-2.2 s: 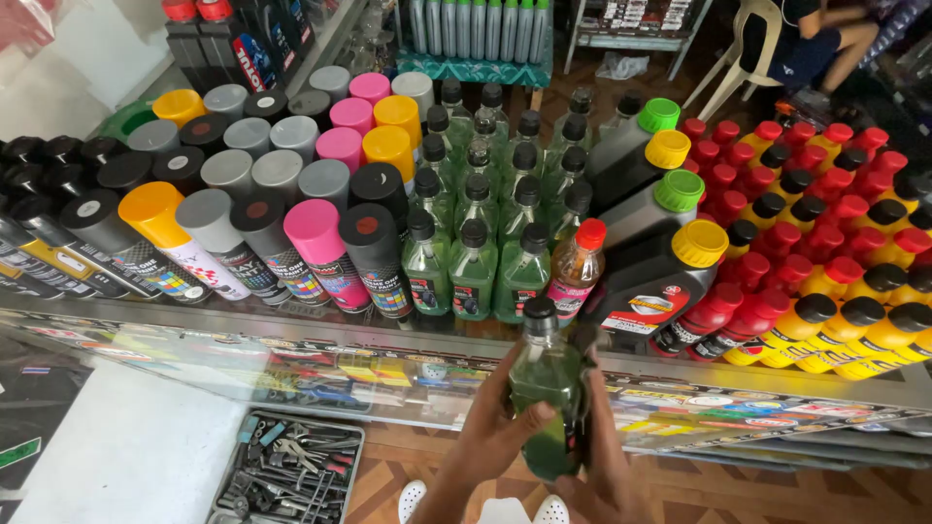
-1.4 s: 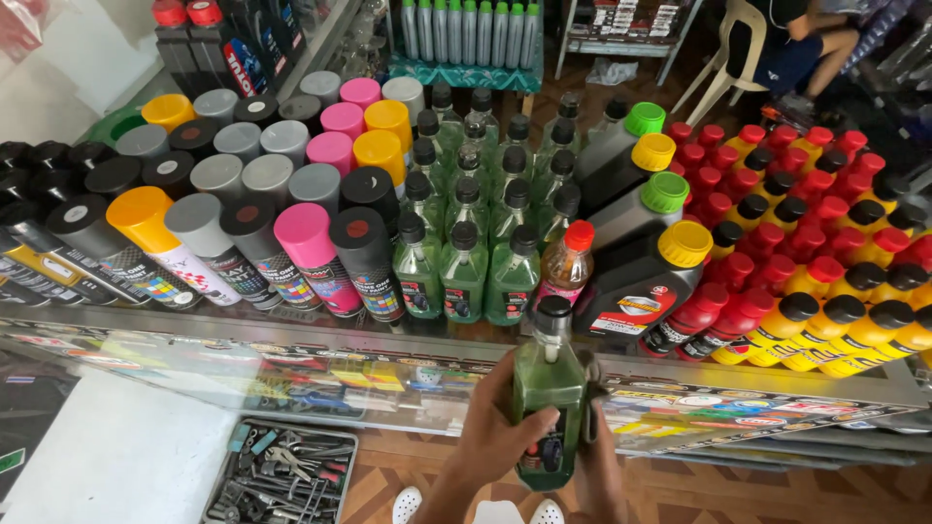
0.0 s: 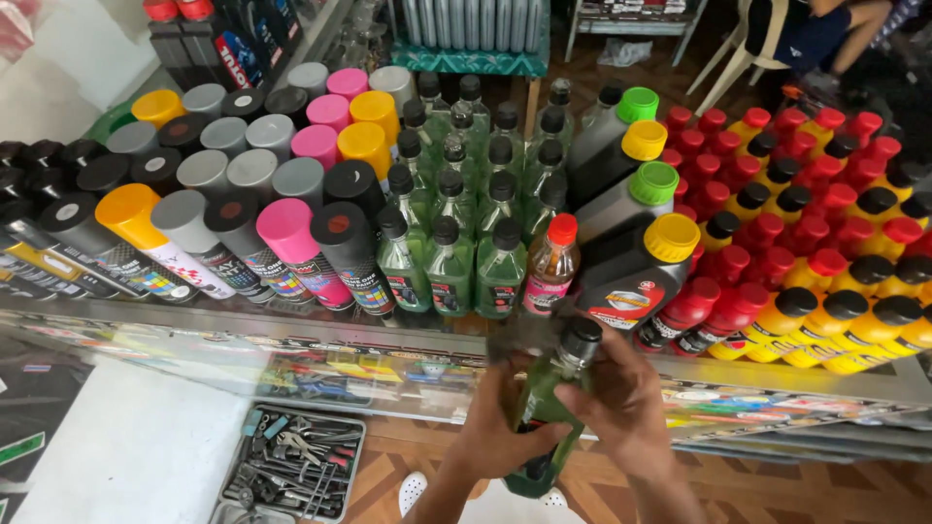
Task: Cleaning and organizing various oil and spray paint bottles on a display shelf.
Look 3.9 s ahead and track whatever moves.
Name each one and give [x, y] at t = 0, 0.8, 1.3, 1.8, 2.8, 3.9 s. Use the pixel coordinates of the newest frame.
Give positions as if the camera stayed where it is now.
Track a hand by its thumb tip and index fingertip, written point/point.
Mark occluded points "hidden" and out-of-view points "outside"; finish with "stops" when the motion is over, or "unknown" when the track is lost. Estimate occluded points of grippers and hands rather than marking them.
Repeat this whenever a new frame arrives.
green liquid bottle with black cap: [550, 410] [607, 420] [598, 376] [697, 344] outside [509, 67]
dark gray wiping cloth: [521, 339] [606, 328] [637, 416] [606, 425] outside [573, 41]
left hand: [558, 433]/[543, 362] [628, 443]/[588, 386] [609, 388]/[571, 325] [718, 394]/[722, 296] [536, 20]/outside [510, 93]/[511, 65]
right hand: [559, 398]/[568, 319] [674, 358]/[663, 329] [642, 430]/[626, 400] [625, 443]/[619, 382] outside [535, 33]/[513, 25]

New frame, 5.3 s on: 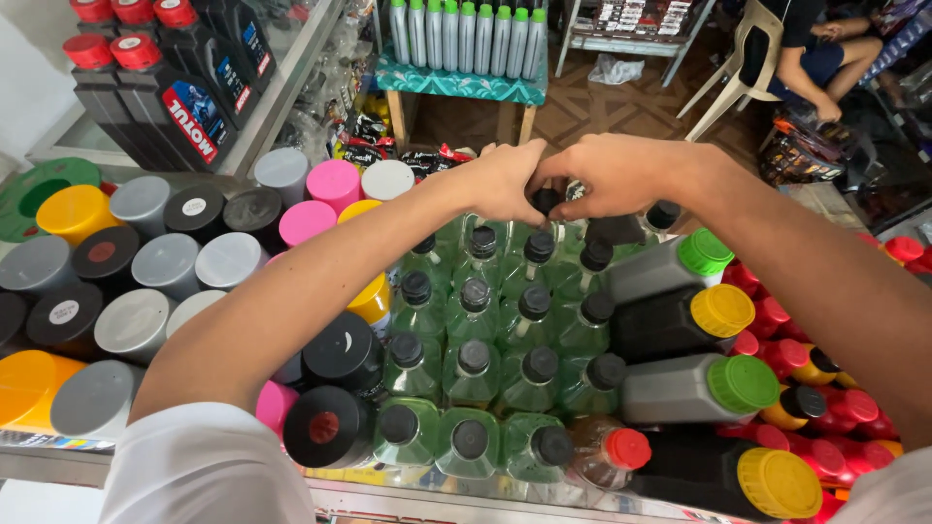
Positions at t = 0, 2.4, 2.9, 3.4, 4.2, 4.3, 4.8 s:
amber bottle with red cap and pink label: [601, 454] [601, 454] [594, 508] outside outside outside outside
dark gray wiping cloth: [615, 229] [754, 490] hidden hidden outside outside outside
left hand: [539, 224]/[531, 181] [575, 401]/[542, 407] unknown
right hand: [552, 217]/[544, 196] [744, 413]/[736, 336] [642, 519]/[640, 469] outside outside outside outside

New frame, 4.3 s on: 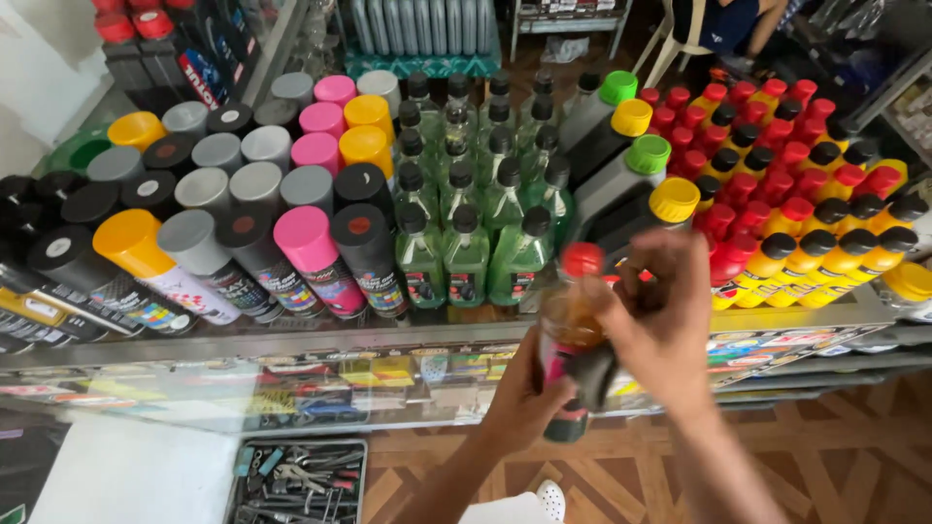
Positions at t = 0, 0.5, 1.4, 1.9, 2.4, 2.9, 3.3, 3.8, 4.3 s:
amber bottle with red cap and pink label: [571, 338] [568, 330] [573, 340] [585, 344] [636, 378] [644, 344] [645, 337] [655, 338] [635, 354]
dark gray wiping cloth: [597, 370] [593, 359] [621, 442] [621, 355] [663, 326] [649, 424] [663, 373] [684, 341] [664, 382]
left hand: [565, 387]/[564, 324] [569, 361]/[559, 318] [579, 363]/[566, 329] [579, 378]/[564, 338] [636, 384]/[623, 337] [670, 375]/[639, 320] [659, 361]/[629, 309] [664, 369]/[633, 308] [652, 377]/[625, 325]
right hand: [597, 300]/[638, 259] [580, 390]/[602, 318] [608, 502]/[615, 404] [606, 438]/[619, 334] [649, 385]/[667, 291] [619, 479]/[654, 395] [633, 443]/[665, 355] [652, 387]/[691, 296] [645, 423]/[665, 327]

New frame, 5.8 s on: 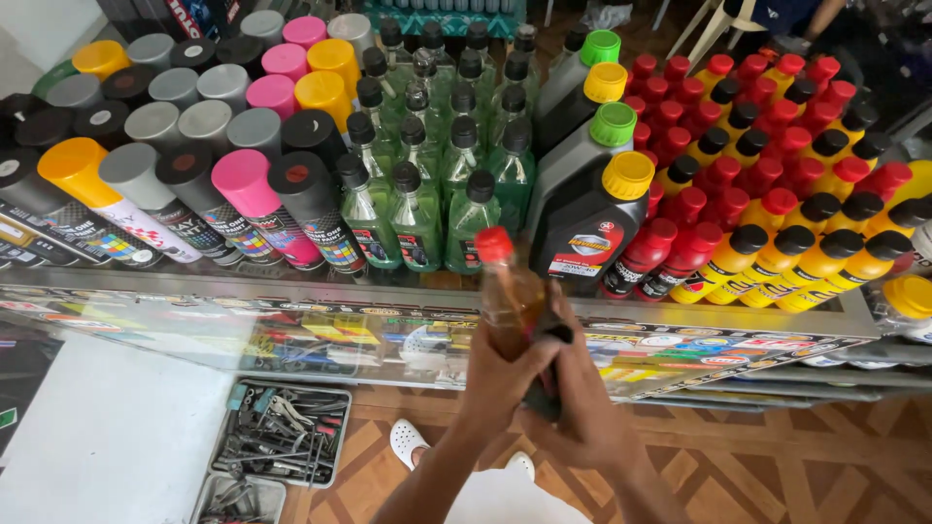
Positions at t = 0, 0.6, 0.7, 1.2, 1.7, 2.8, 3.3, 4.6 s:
amber bottle with red cap and pink label: [517, 317] [516, 309] [519, 317] [541, 373] [522, 368] [485, 333] [522, 350] [521, 255]
dark gray wiping cloth: [550, 371] [575, 382] [584, 384] [531, 318] [538, 331] [544, 386] [605, 329] hidden
left hand: [543, 342]/[533, 302] [553, 339]/[526, 291] [553, 351]/[528, 285] [562, 404]/[523, 314] [533, 409]/[493, 330] [507, 349]/[478, 302] [547, 398]/[523, 326] [556, 274]/[511, 226]
right hand: [521, 407]/[540, 314] [603, 410]/[565, 362] [600, 395]/[584, 366] [539, 356]/[543, 325] [519, 397]/[532, 313] [510, 433]/[534, 375] [604, 374]/[612, 338] [530, 252]/[540, 227]

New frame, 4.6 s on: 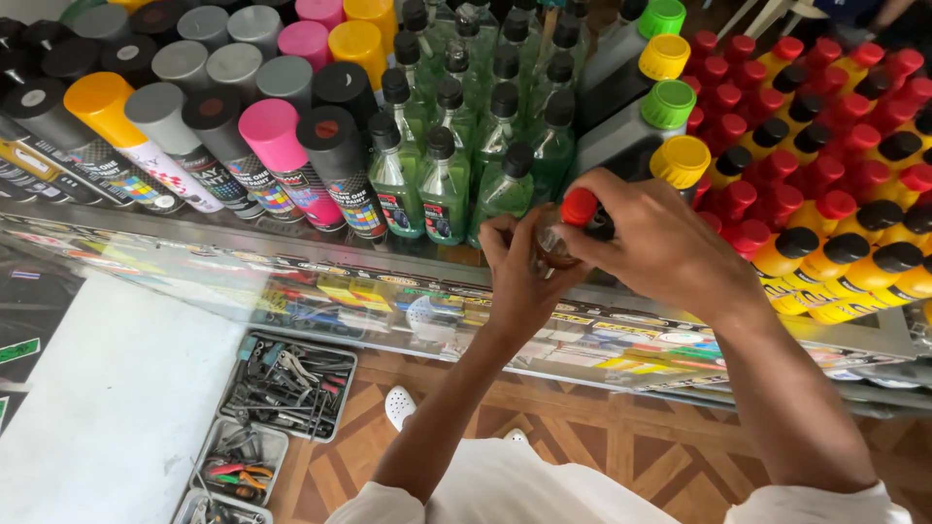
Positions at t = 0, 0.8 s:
amber bottle with red cap and pink label: [556, 239] [543, 198]
left hand: [589, 261]/[547, 207] [506, 161]/[520, 135]
right hand: [570, 237]/[583, 212] [559, 173]/[576, 162]

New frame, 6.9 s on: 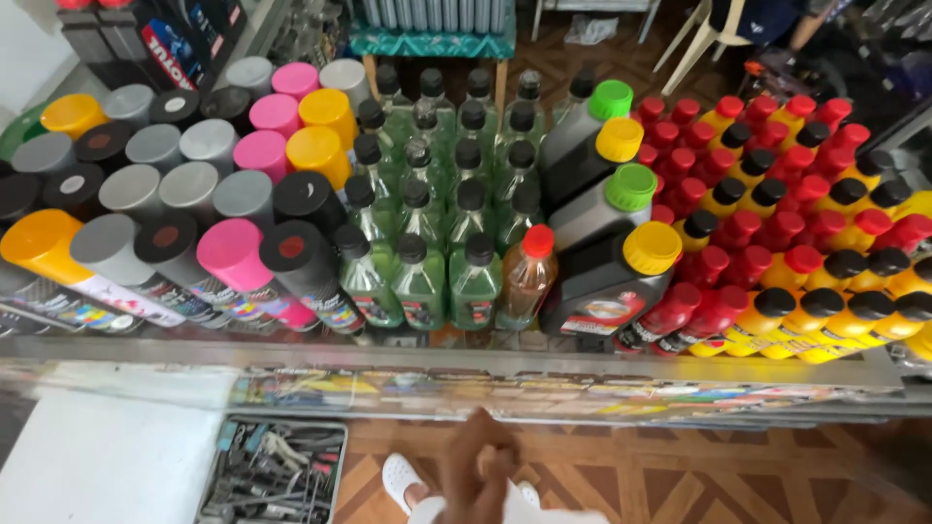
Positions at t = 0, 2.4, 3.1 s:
green liquid bottle with black cap: hidden [721, 393] [539, 402]
left hand: [511, 472]/[527, 446] [685, 491]/[664, 302] [531, 431]/[525, 384]

